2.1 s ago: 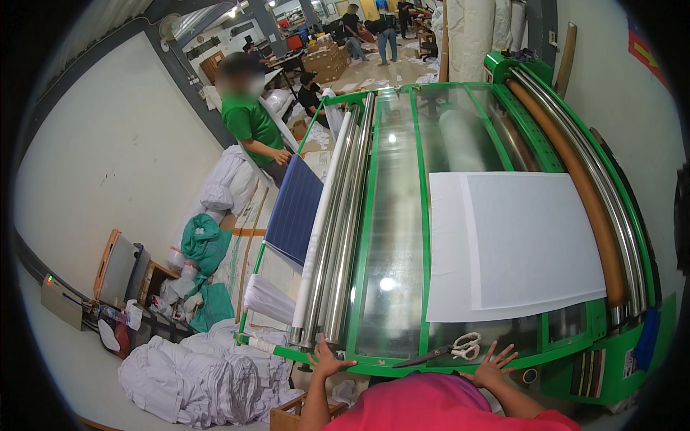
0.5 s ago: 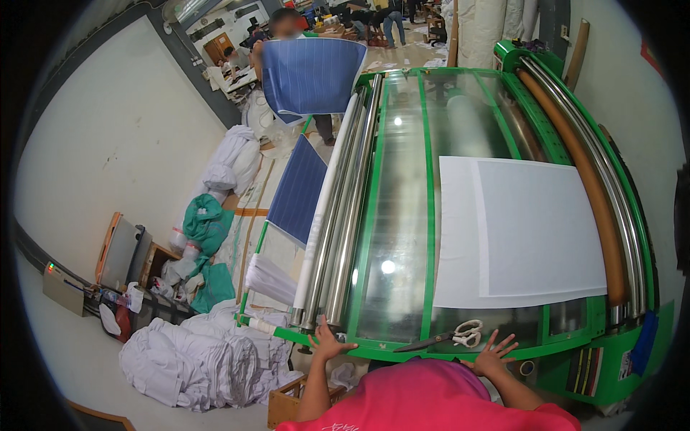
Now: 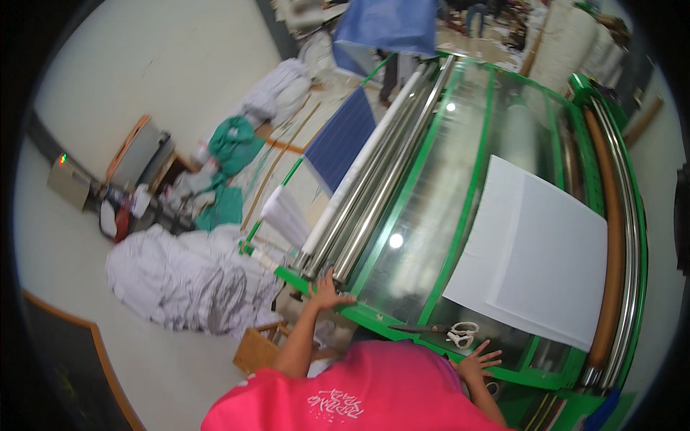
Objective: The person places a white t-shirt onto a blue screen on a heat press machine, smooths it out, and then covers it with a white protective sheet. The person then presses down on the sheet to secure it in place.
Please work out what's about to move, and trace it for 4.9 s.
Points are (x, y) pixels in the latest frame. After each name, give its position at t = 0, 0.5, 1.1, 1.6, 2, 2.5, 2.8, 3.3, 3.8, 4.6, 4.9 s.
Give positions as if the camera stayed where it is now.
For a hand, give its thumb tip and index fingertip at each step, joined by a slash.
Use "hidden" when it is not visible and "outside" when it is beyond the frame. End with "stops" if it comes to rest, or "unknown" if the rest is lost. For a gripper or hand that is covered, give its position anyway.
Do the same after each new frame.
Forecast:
white fabric piece: (286, 217) (276, 215) (287, 221) (280, 217) (270, 209) (318, 126) (348, 91) (355, 144) (311, 196) (307, 219) (307, 219)
left hand: (354, 303)/(328, 268) (273, 215)/(265, 220) (268, 224)/(263, 227) (241, 195)/(240, 201) (220, 158)/(223, 156) (268, 45)/(274, 43) (275, 10)/(285, 6) (269, 54)/(275, 53) (193, 140)/(194, 137) (330, 274)/(329, 282) (328, 277)/(327, 284)
right hand: (444, 361)/(492, 342) (442, 360)/(487, 343) (439, 368)/(487, 354) (438, 363)/(487, 348) (435, 357)/(482, 343) (441, 355)/(488, 343) (443, 358)/(489, 341) (443, 357)/(490, 344) (440, 356)/(488, 343) (483, 374)/(493, 359) (470, 349)/(497, 340)

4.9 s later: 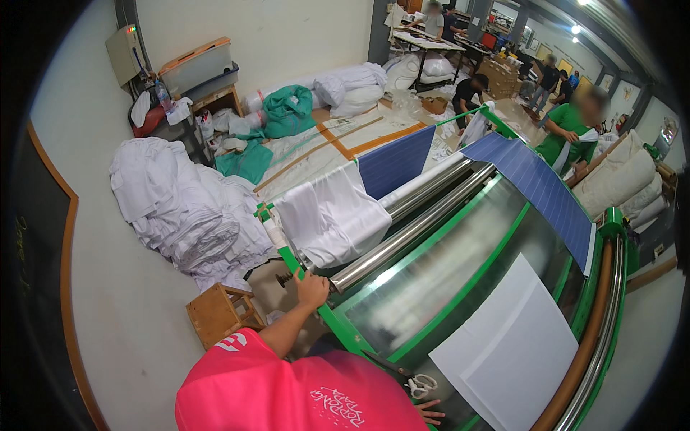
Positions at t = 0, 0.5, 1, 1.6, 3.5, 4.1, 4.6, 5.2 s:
left hand: (326, 278)/(321, 283) (325, 279)/(321, 284) (326, 278)/(321, 283) (324, 279)/(320, 283) (315, 273)/(310, 274) (317, 272)/(312, 272) (318, 274)/(314, 276) (319, 276)/(315, 278)
right hand: (413, 401)/(440, 403) (419, 413)/(441, 402) (396, 400)/(437, 403) (389, 398)/(436, 404) (382, 392)/(428, 398) unknown

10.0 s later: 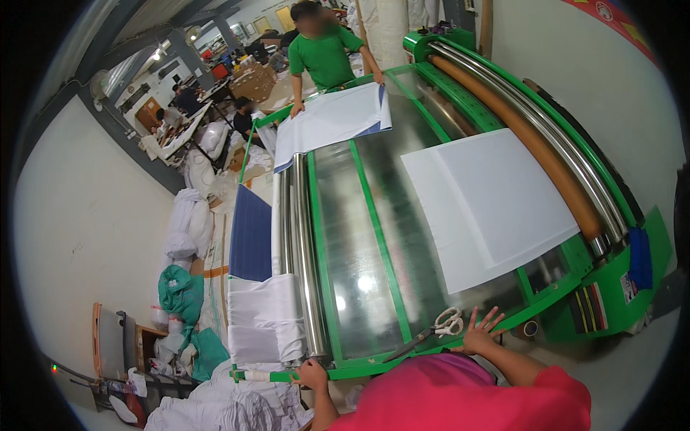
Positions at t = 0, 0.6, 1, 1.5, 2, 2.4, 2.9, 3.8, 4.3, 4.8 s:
left hand: (310, 359)/(311, 363) (311, 359)/(313, 362) (311, 359)/(313, 362) (311, 359)/(312, 362) (309, 359)/(310, 363) (306, 363)/(308, 368) (306, 361)/(306, 365) (312, 358)/(315, 362) (320, 361)/(320, 364) (289, 310)/(281, 300)
right hand: (447, 351)/(480, 309) (447, 350)/(480, 308) (448, 350)/(482, 308) (452, 343)/(479, 307) (461, 234)/(474, 219) (455, 223)/(469, 217) (448, 225)/(466, 218) (409, 335)/(408, 309) (419, 330)/(417, 302) (389, 333)/(407, 301)

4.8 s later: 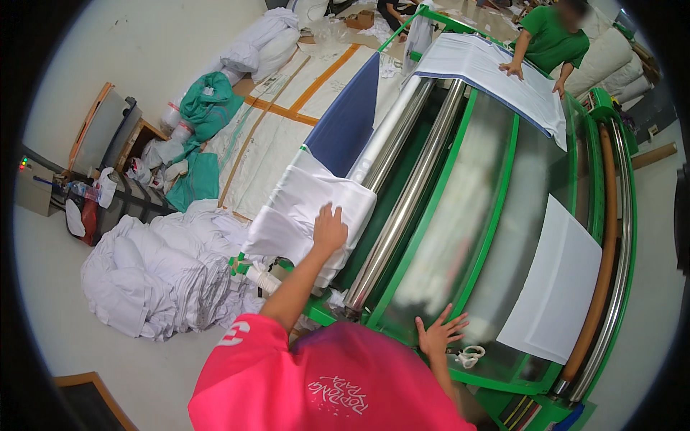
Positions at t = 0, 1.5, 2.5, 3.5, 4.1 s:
white fabric piece: (313, 215) (290, 239) stops
blue pinstriped transfer paper sheet: (347, 119) (347, 117) (333, 119) (341, 90) (330, 94)
left hand: (341, 225)/(339, 208) (320, 154)/(311, 151) (310, 70)/(316, 88) (139, 70)/(162, 33) (133, 89)/(153, 61)
right hand: (417, 320)/(452, 306) (414, 322)/(452, 309) (399, 288)/(424, 267) (376, 232)/(367, 219) (386, 230)/(392, 215)

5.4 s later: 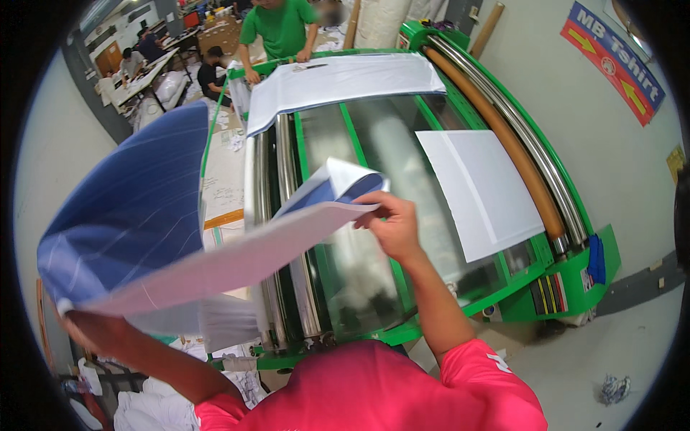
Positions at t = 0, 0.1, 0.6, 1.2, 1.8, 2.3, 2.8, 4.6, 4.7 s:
blue pinstriped transfer paper sheet: (189, 237) (234, 269) (333, 242) (298, 231) (324, 236) (317, 235) (307, 236) (318, 242) (319, 243)
left hand: (66, 290)/(64, 277) (86, 320)/(79, 309) (280, 334)/(280, 325) (275, 319)/(276, 315) (269, 316)/(268, 307) (279, 311)/(282, 304) (257, 326)/(254, 320) (258, 305)/(256, 300) (261, 315)/(260, 308)
right hand: (358, 217)/(354, 205) (399, 218)/(396, 204) (490, 243)/(490, 228) (457, 243)/(464, 240) (509, 248)/(515, 245) (436, 257)/(452, 239) unknown

